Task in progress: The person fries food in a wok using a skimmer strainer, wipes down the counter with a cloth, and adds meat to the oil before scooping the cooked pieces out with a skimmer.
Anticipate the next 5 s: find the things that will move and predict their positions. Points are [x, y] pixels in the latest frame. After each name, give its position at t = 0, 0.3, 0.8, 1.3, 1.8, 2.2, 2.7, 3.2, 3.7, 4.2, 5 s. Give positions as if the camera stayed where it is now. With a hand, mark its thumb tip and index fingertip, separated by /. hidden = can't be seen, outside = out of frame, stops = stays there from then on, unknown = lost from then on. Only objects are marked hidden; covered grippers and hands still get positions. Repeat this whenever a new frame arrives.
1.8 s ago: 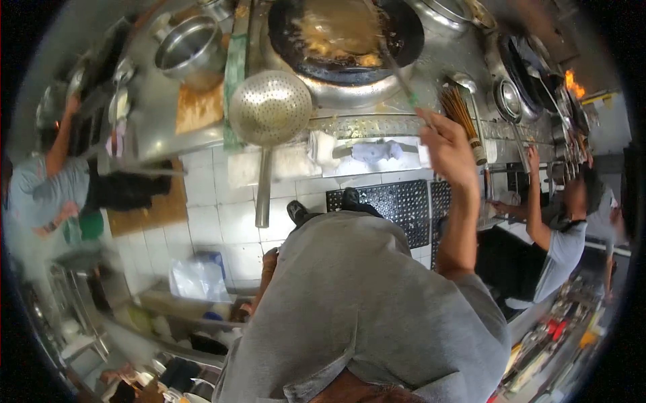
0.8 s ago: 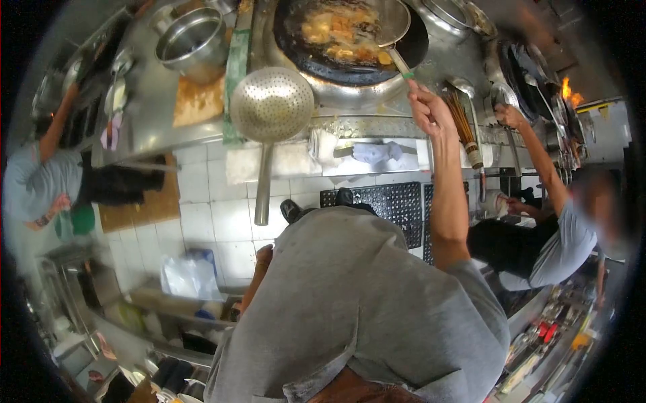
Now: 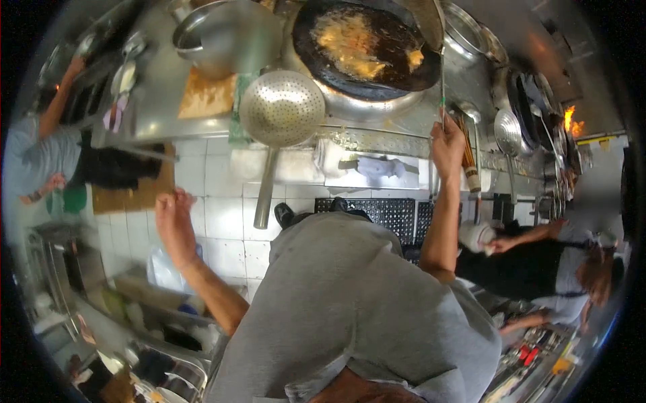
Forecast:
wire mesh skimmer with green-taped handle: [426, 20] [369, 29] [362, 24] [444, 34] [416, 36] [358, 22] [434, 36] [429, 12] [394, 15] [391, 22] [383, 40]
left hand: [168, 200]/[175, 198] outside/[447, 370] outside [434, 352]/[472, 357] [384, 317]/[469, 351] [163, 254]/[264, 378] [82, 213]/[206, 348] [95, 178]/[146, 219] [128, 182]/[164, 141] [124, 173]/[145, 142] [97, 216]/[173, 270]
right hand: [438, 122]/[441, 109] [429, 148]/[424, 132] [420, 134]/[417, 118] [458, 132]/[458, 118] [442, 138]/[440, 124] [381, 137]/[382, 124] [414, 123]/[417, 116] [422, 117]/[427, 107] [406, 131]/[409, 120] [409, 116]/[413, 105] [429, 117]/[422, 107]

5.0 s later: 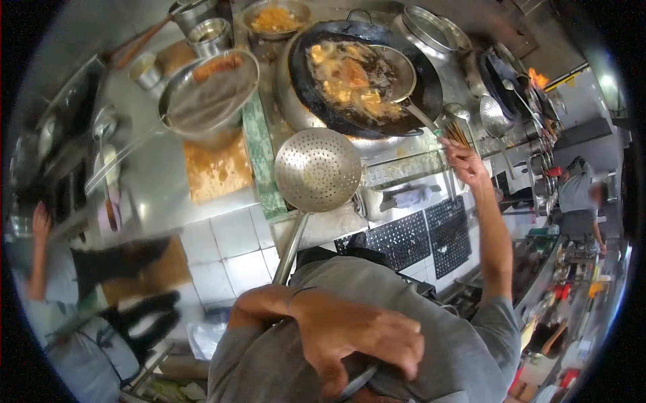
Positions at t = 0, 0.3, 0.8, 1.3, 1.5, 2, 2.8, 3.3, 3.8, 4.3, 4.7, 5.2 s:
wire mesh skimmer with green-taped handle: [386, 75] [383, 76] [386, 79] [390, 82] [392, 73] [402, 77] [393, 80] stops
folded off-white towel: [333, 223] [333, 223] [333, 223] [333, 223] [333, 223] [333, 223] [333, 223] [333, 223] [333, 223] [333, 223] [331, 230] [444, 250]
left hand: [310, 400]/[395, 377] [429, 392]/[440, 359] [511, 369]/[509, 333] [512, 365]/[503, 335] [510, 364]/[512, 331] [479, 379]/[493, 341] [454, 348]/[450, 331] [439, 274]/[433, 276] [349, 234]/[351, 226] [340, 240]/[340, 231] [288, 263]/[269, 254] [310, 267]/[294, 263]
right hand: [452, 148]/[442, 139] [452, 148]/[441, 138] [459, 146]/[448, 136] [465, 147]/[455, 139] [453, 147]/[443, 137] [450, 146]/[442, 137] [410, 268]/[412, 265] [413, 267]/[413, 264] [421, 249]/[416, 244] [340, 229]/[320, 232] [341, 251]/[335, 243] [464, 253]/[458, 251]

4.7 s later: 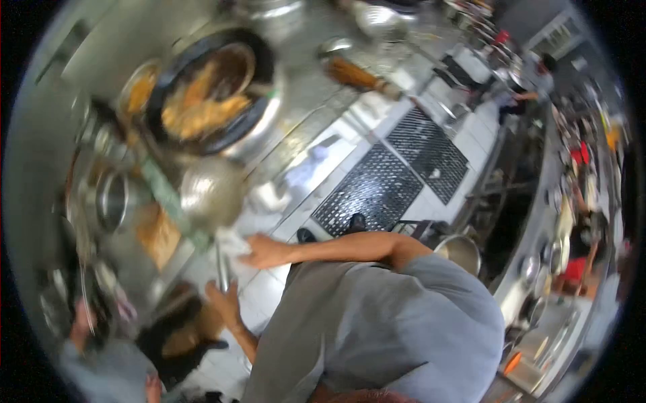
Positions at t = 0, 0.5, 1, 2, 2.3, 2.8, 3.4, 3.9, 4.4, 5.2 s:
folded off-white towel: [232, 244] [348, 210] [437, 196] [469, 96] [456, 73] [451, 42] [456, 34] [450, 35] stops
left hand: [232, 282]/[215, 281] [242, 280]/[229, 282] [317, 222]/[291, 213] [467, 104]/[460, 101] [453, 82]/[443, 77] [456, 40]/[447, 34] [461, 37]/[462, 31] [463, 44]/[458, 32] [464, 55]/[457, 49] [381, 90]/[374, 103]
right hand: [240, 261]/[241, 253] [362, 206]/[358, 205] [443, 205]/[442, 195] [482, 91]/[480, 86] [468, 60]/[464, 57] [461, 32]/[456, 34] [479, 96]/[480, 100] [475, 87]/[474, 89] [456, 60]/[453, 61] [449, 81]/[445, 86]

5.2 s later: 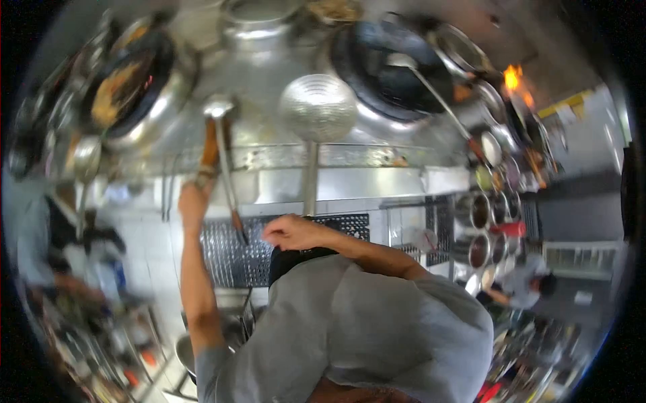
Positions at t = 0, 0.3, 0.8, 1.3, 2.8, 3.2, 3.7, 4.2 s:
bamboo wok brush: [208, 156] [200, 194] [416, 191] [463, 152] hidden hidden [440, 156] [440, 156]
left hand: [212, 182]/[198, 189] [197, 246]/[203, 252] [349, 238]/[343, 242] [325, 191]/[311, 191] [275, 316]/[277, 315] [239, 289]/[242, 289] [249, 299]/[251, 301] [191, 261]/[192, 264]
right hand: [268, 240]/[265, 240] [268, 254]/[257, 252] [410, 207]/[403, 207] [454, 168]/[458, 165] [243, 262]/[236, 255] [252, 252]/[247, 243] [257, 213]/[252, 205] [243, 210]/[243, 205]

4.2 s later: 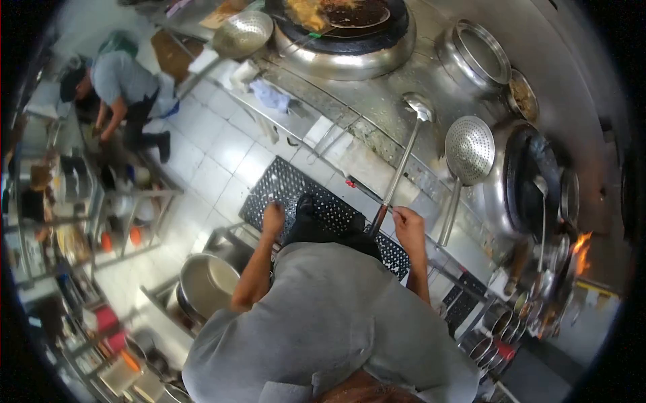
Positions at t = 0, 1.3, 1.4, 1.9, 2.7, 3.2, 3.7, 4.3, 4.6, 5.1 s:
small rolled white cloth: [243, 74] [243, 74] [243, 74] [243, 74] [251, 69] [202, 128] [222, 164] [233, 104] [271, 122] [358, 153]
light blue rag: [271, 96] [271, 96] [271, 96] [271, 96] [266, 91] [265, 89] [263, 88] [316, 145] [399, 216] [438, 249]
flat rectangular steel cover: [271, 107] [271, 107] [271, 107] [271, 107] [266, 103] [256, 93] [254, 92] [303, 150] [390, 204] [433, 238]
metal tongs: [331, 139] [371, 170] [373, 167] hidden hidden [374, 168] stops
left hand: [283, 205]/[278, 206] [363, 186]/[356, 193] [355, 188]/[350, 193] [266, 199]/[263, 202] [257, 78]/[242, 66] [204, 124]/[209, 124] [219, 164]/[220, 156] [247, 93]/[239, 97] [277, 97]/[287, 107] [357, 148]/[353, 130]
right hand: [394, 212]/[395, 208] [367, 208]/[367, 204] [356, 195]/[355, 190] [266, 93]/[273, 82] [267, 97]/[276, 91] [266, 96]/[275, 93] [261, 91]/[271, 86] [311, 146]/[319, 139] [395, 205]/[400, 202] [445, 240]/[446, 238]

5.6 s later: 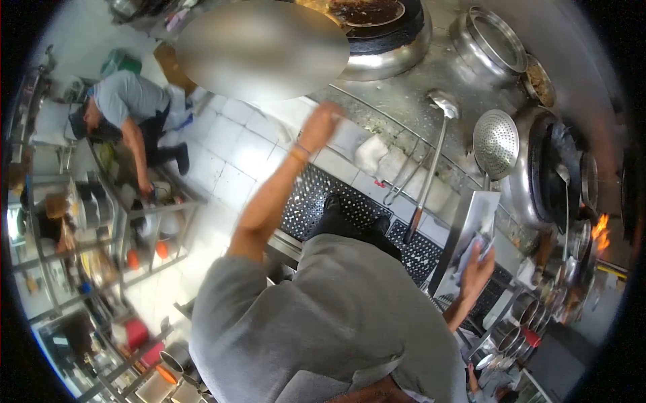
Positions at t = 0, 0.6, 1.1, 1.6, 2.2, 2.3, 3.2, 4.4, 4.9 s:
light blue rag: [477, 252] [460, 262] [454, 295] [453, 336] [480, 337] [485, 336] [521, 314] [505, 249] [504, 246]
flat rectangular steel cover: [465, 242] [453, 251] [452, 284] [454, 331] [481, 328] [485, 328] [517, 307] [510, 257] [508, 256]
thin white cloth: [275, 123] [297, 112] [346, 195] [467, 326] [517, 267] [520, 269] [522, 263] [501, 248] [501, 248]
left hand: [338, 122]/[341, 113] [290, 106]/[294, 100] [335, 174]/[327, 172] [466, 299]/[465, 295] [519, 252]/[519, 245] [518, 255]/[520, 247] [504, 280]/[519, 263] [471, 277]/[472, 271] [465, 278]/[464, 272]
right hand: [479, 243]/[478, 241] [464, 257]/[467, 255] [458, 294]/[459, 295] [453, 339]/[452, 340] [483, 337]/[480, 339] [487, 336]/[483, 338] [523, 314]/[521, 316] [505, 256]/[508, 247] [507, 255]/[509, 246]

